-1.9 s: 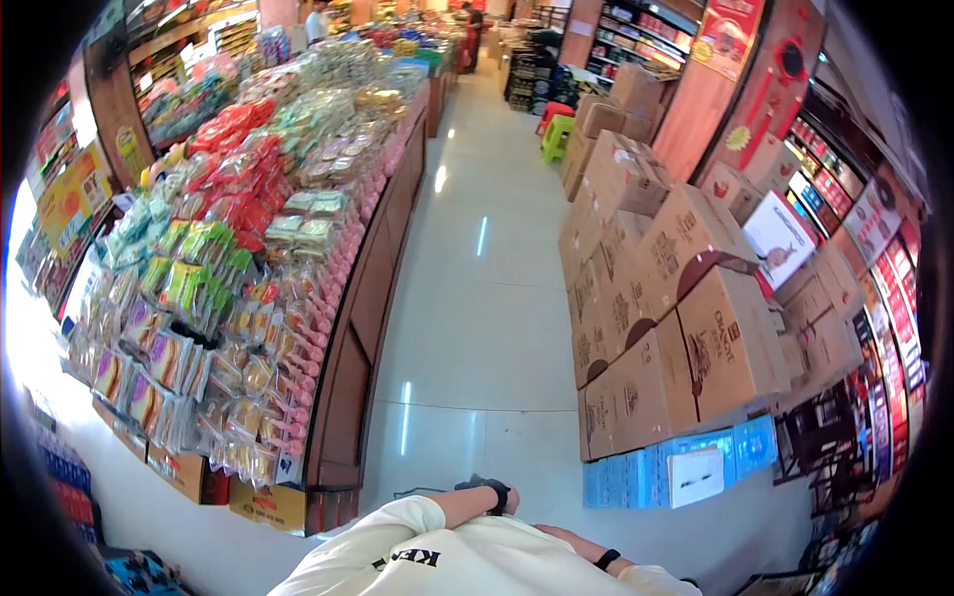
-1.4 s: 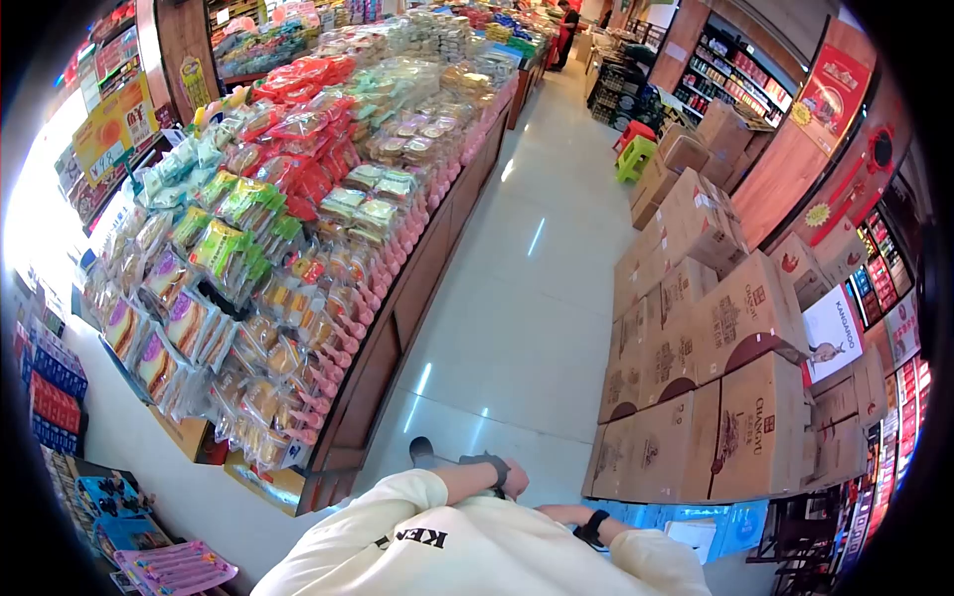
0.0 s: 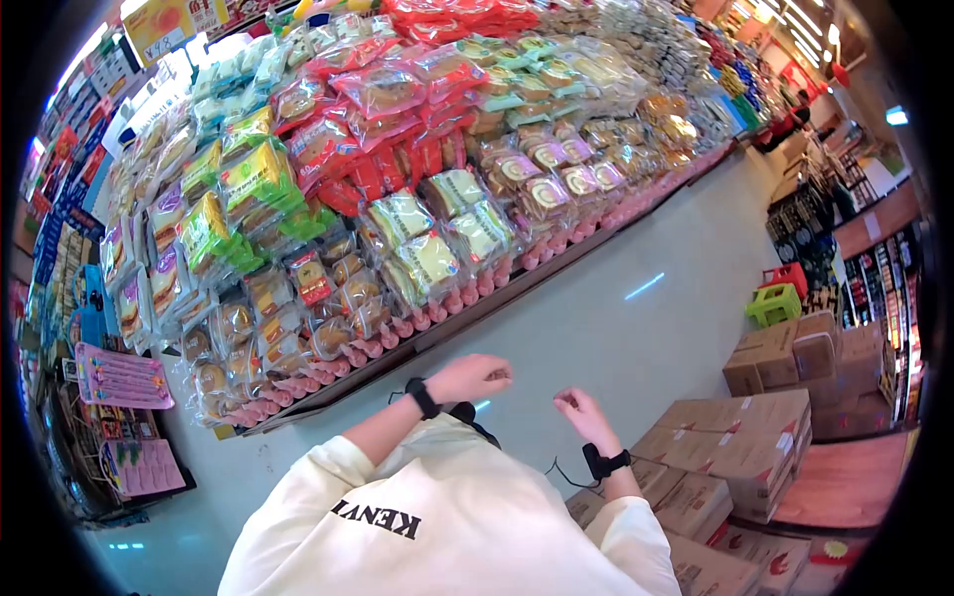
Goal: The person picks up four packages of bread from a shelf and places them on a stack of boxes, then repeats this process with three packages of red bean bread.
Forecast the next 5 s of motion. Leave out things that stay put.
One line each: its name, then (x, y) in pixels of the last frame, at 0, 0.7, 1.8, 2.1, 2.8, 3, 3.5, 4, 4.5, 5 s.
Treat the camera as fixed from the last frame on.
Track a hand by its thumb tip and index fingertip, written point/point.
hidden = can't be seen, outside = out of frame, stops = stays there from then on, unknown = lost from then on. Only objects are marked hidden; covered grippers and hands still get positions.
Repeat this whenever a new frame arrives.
green-and-white toast bread package: (480, 234) (480, 234) (485, 216) (507, 199) (592, 308) (639, 359) (706, 507) (732, 516) (794, 450) (814, 423)
left hand: (508, 382)/(506, 377) (462, 270)/(454, 250) (506, 234)/(491, 207) (507, 238)/(500, 190) (548, 350)/(581, 303) (596, 398)/(639, 360) (685, 513)/(714, 509) (723, 511)/(740, 513) (791, 437)/(803, 440) (812, 416)/(818, 417)
right hand: (555, 401)/(556, 396) (516, 247)/(517, 229) (538, 215)/(529, 183) (561, 214)/(559, 176) (617, 375)/(651, 335) (652, 430)/(691, 399) (689, 555)/(721, 543) (721, 548)/(738, 543) (790, 476)/(797, 471) (813, 445)/(815, 441)

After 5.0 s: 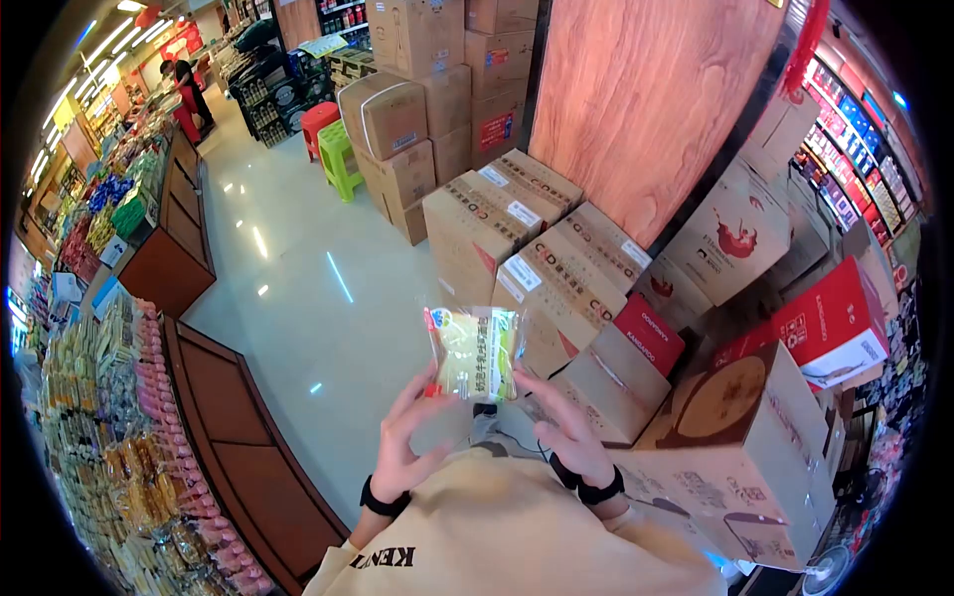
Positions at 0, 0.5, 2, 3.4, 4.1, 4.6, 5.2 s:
green-and-white toast bread package: (474, 353) (500, 228) (476, 189) stops
left hand: (446, 443)/(454, 396) (478, 264)/(483, 230) (467, 148)/(497, 137) unknown
right hand: (531, 425)/(522, 374) (539, 272)/(535, 236) (563, 224)/(617, 240) unknown

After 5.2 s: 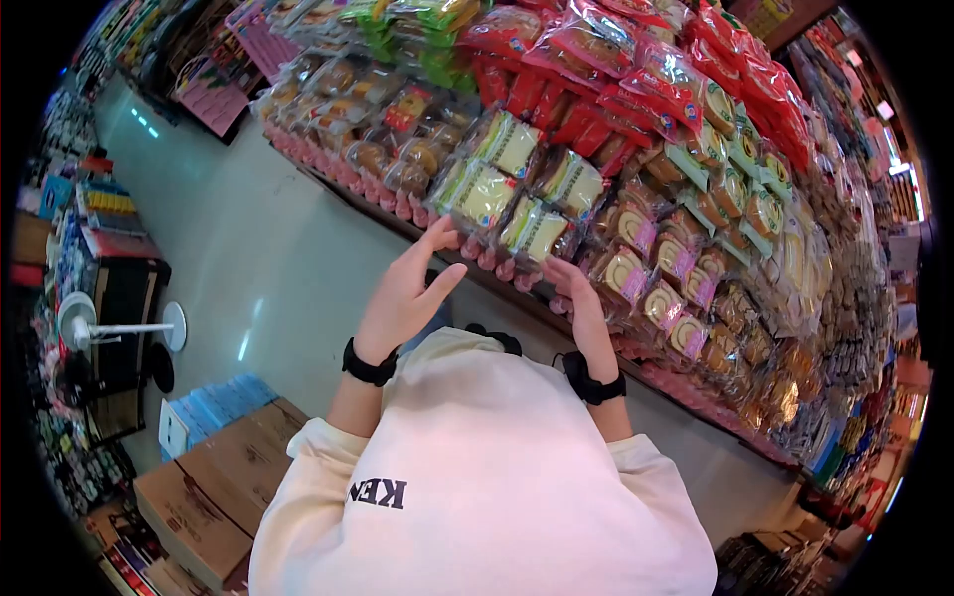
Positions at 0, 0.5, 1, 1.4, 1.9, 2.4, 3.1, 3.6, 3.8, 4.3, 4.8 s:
green-and-white toast bread package: (480, 194) (481, 190) (481, 183) (470, 241) (319, 433) outside outside outside outside outside outside
left hand: (455, 262)/(446, 213) (463, 200)/(457, 178) (462, 203)/(459, 182) (457, 296)/(439, 247) (361, 472)/(314, 440) outside outside outside outside outside outside
right hand: (576, 269)/(549, 258) (532, 202)/(516, 214) (526, 204)/(508, 204) (534, 264)/(509, 243) (408, 402)/(372, 359) (353, 592)/(316, 567) outside outside outside outside outside

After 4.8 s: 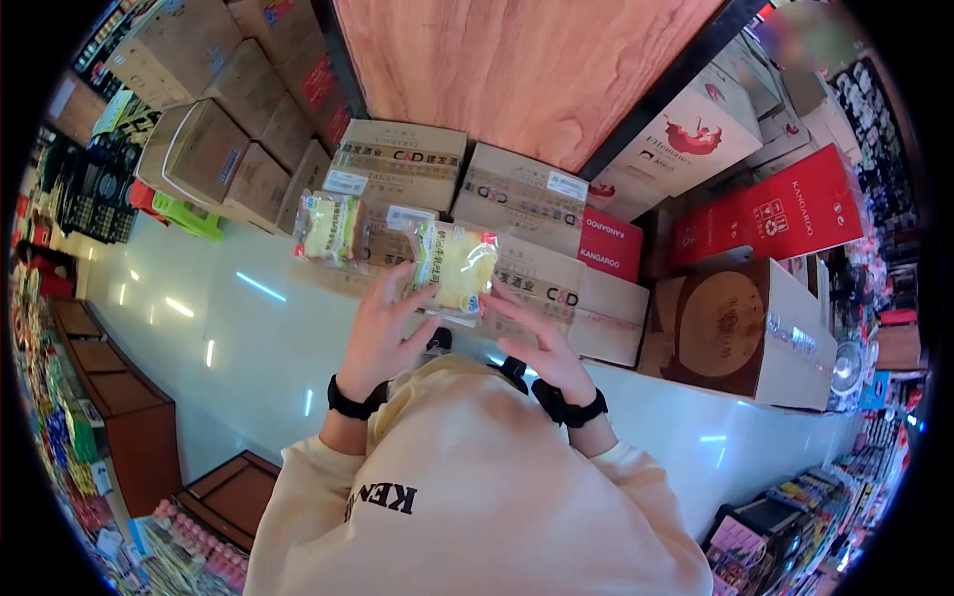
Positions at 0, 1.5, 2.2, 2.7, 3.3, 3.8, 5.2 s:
green-and-white toast bread package: (453, 268) (400, 241) stops
left hand: (432, 320)/(437, 285) (619, 499)/(648, 480) (643, 590)/(659, 586) (683, 594)/outside unknown
right hand: (500, 345)/(488, 297) (626, 551)/(653, 532) outside outside outside outside outside

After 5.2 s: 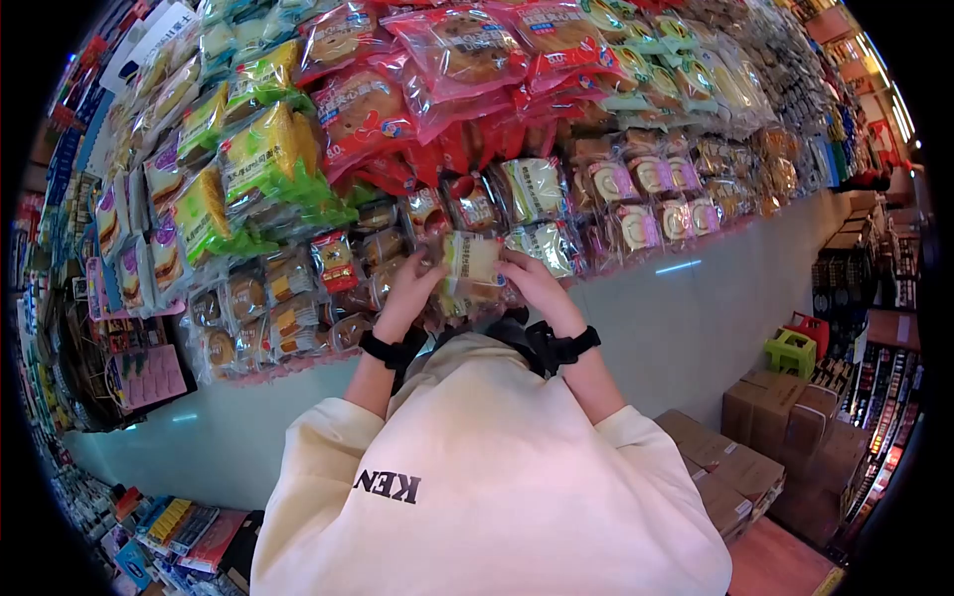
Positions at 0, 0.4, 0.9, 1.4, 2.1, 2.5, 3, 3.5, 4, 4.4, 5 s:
green-and-white toast bread package: (473, 265) (509, 291) (682, 392) (730, 495) (745, 529) (771, 524) (777, 512) (772, 531) (752, 533) (756, 530) (770, 527)
left hand: (444, 261)/(421, 242) (483, 301)/(468, 268) (647, 400)/(660, 353) (717, 487)/(721, 475) (732, 519)/(733, 511) (760, 509)/(759, 506) (768, 496)/(769, 490) (769, 511)/(770, 510) (748, 516)/(749, 514) (761, 505)/(763, 501) (780, 465)/(786, 454)
right hand: (494, 261)/(495, 249) (528, 302)/(525, 280) (670, 403)/(673, 377) (717, 499)/(723, 481) (730, 528)/(733, 525) (756, 524)/(756, 523) (757, 517)/(752, 515) (751, 532)/(749, 531) (730, 534)/(726, 534) (737, 532)/(732, 534) (766, 488)/(763, 486)

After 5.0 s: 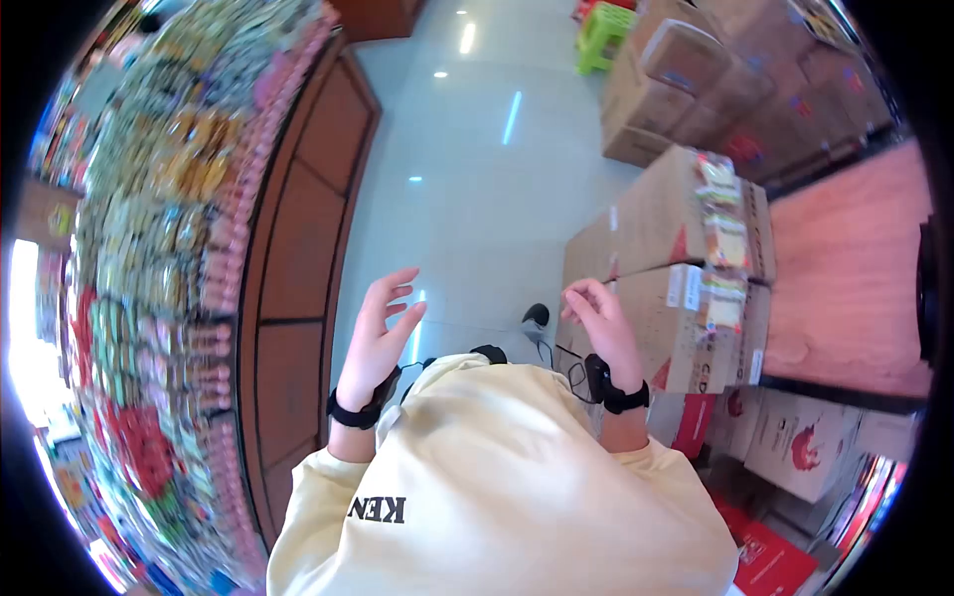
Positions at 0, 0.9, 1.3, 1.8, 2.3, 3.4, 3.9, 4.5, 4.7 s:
green-and-white toast bread package: (192, 441) (192, 441) (192, 441) (192, 441) (192, 441) (191, 442) (187, 444) (170, 454) (166, 448)
left hand: (421, 306)/(416, 270) (246, 473)/(238, 462) (205, 477)/(199, 471) (185, 471)/(182, 467) (195, 471)/(194, 471) (194, 460)/(196, 456) (183, 462)/(184, 456) (170, 475)/(169, 462) (167, 469)/(160, 453)
right hand: (569, 291)/(567, 294) (266, 392)/(270, 389) (193, 384)/(196, 384) (172, 376)/(175, 376) (170, 391)/(173, 390) (183, 449)/(179, 430) (181, 448)/(181, 431) (159, 451)/(157, 433) (156, 449)/(152, 421)

